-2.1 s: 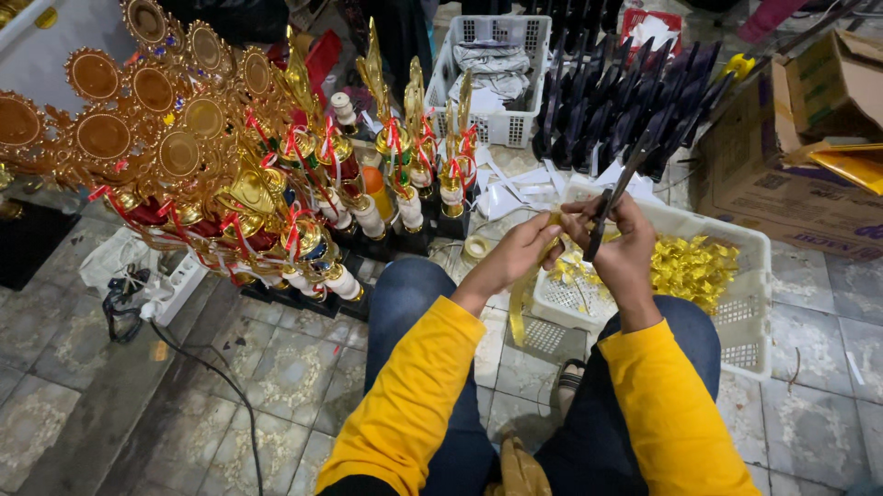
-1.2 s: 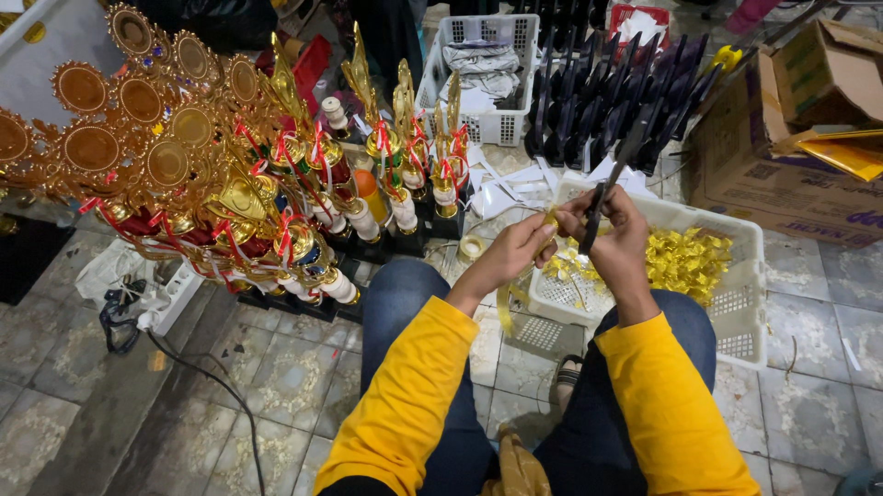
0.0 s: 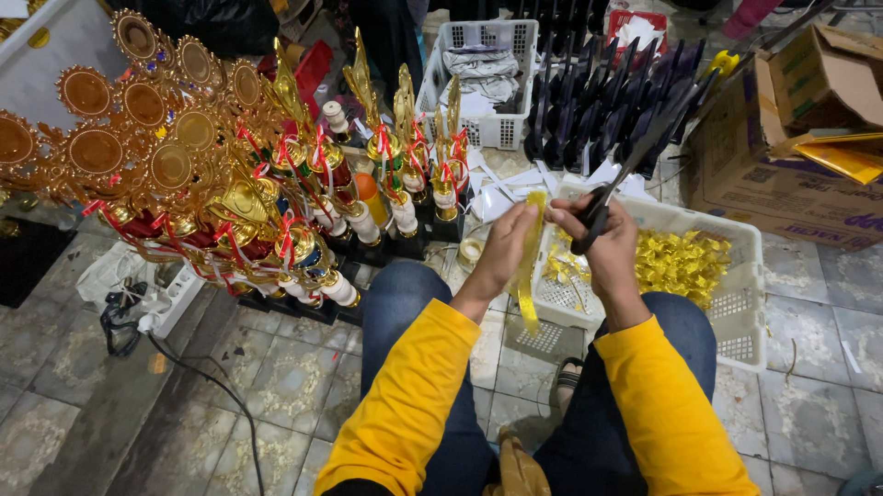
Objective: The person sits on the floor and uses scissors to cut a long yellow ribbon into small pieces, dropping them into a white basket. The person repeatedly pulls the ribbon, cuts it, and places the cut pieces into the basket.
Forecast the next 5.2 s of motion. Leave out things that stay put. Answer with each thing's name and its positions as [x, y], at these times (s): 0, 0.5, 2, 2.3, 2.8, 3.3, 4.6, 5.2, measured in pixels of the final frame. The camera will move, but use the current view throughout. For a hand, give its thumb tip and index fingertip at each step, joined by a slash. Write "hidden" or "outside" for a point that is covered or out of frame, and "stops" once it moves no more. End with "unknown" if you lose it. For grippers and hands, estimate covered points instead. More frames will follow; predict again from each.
black-handled scissors: [610, 190] [603, 188] [607, 189] [606, 188] [606, 189] [613, 192] [556, 236] [552, 240]
long yellow ribbon: [530, 255] [545, 257] [569, 270] [569, 270] [568, 269] [578, 271] [522, 262] [524, 270]
left hand: [532, 201]/[554, 215] [540, 207]/[555, 216] [554, 233]/[550, 218] [555, 232]/[550, 219] [553, 231]/[550, 219] [552, 237]/[550, 225] [526, 222]/[497, 190] [525, 228]/[493, 195]
right hand: [549, 211]/[571, 203] [537, 222]/[561, 208] [557, 243]/[570, 220] [558, 243]/[571, 221] [554, 244]/[566, 221] [563, 248]/[578, 223] [554, 271]/[586, 257] [547, 277]/[586, 268]

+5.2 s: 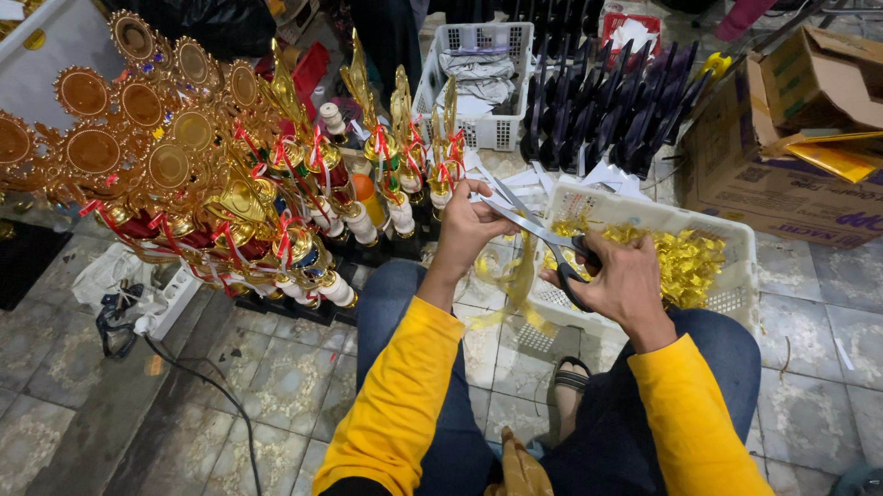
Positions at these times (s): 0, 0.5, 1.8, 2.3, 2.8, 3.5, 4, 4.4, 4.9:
black-handled scissors: [549, 238] [549, 240] [658, 204] [637, 217] [604, 209] [694, 199] [620, 225] [600, 212] [607, 207]
long yellow ribbon: [521, 269] [520, 261] [583, 238] [601, 245] [593, 253] [652, 237] [613, 268] [594, 253] [588, 246]
yellow ribbon piece: hidden hidden hidden [520, 283] [522, 286] [522, 286] [524, 305] [516, 248] [560, 211]
left hand: [522, 227]/[490, 194] [515, 224]/[484, 194] [565, 271]/[570, 270] [525, 283]/[514, 265] [518, 282]/[516, 272] [505, 321]/[508, 311] [518, 312]/[514, 302] [502, 239]/[507, 244] [524, 215]/[520, 216]
right hand: [545, 275]/[582, 266] [567, 278]/[589, 273] [606, 204]/[625, 204] [603, 230]/[620, 225] [599, 242]/[606, 229] [658, 220]/[675, 212] [621, 260]/[629, 248] [609, 242]/[614, 229] [611, 232]/[620, 220]

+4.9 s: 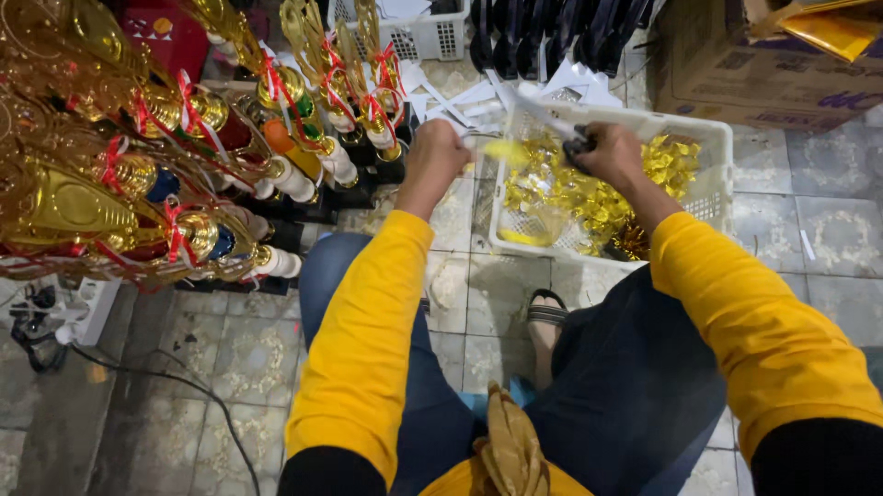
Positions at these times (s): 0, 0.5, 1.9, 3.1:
black-handled scissors: [563, 130] [576, 103] [589, 96] [602, 96]
long yellow ribbon: [545, 179] [519, 163] [530, 136] [540, 122]
yellow ribbon piece: [502, 152] [493, 106] [527, 112] [538, 115]
left hand: [464, 157]/[460, 159] [499, 152]/[486, 97] [524, 129]/[543, 98] [525, 131]/[542, 144]
right hand: [570, 160]/[579, 144] [508, 146]/[531, 127] [525, 130]/[551, 119] [539, 122]/[563, 112]

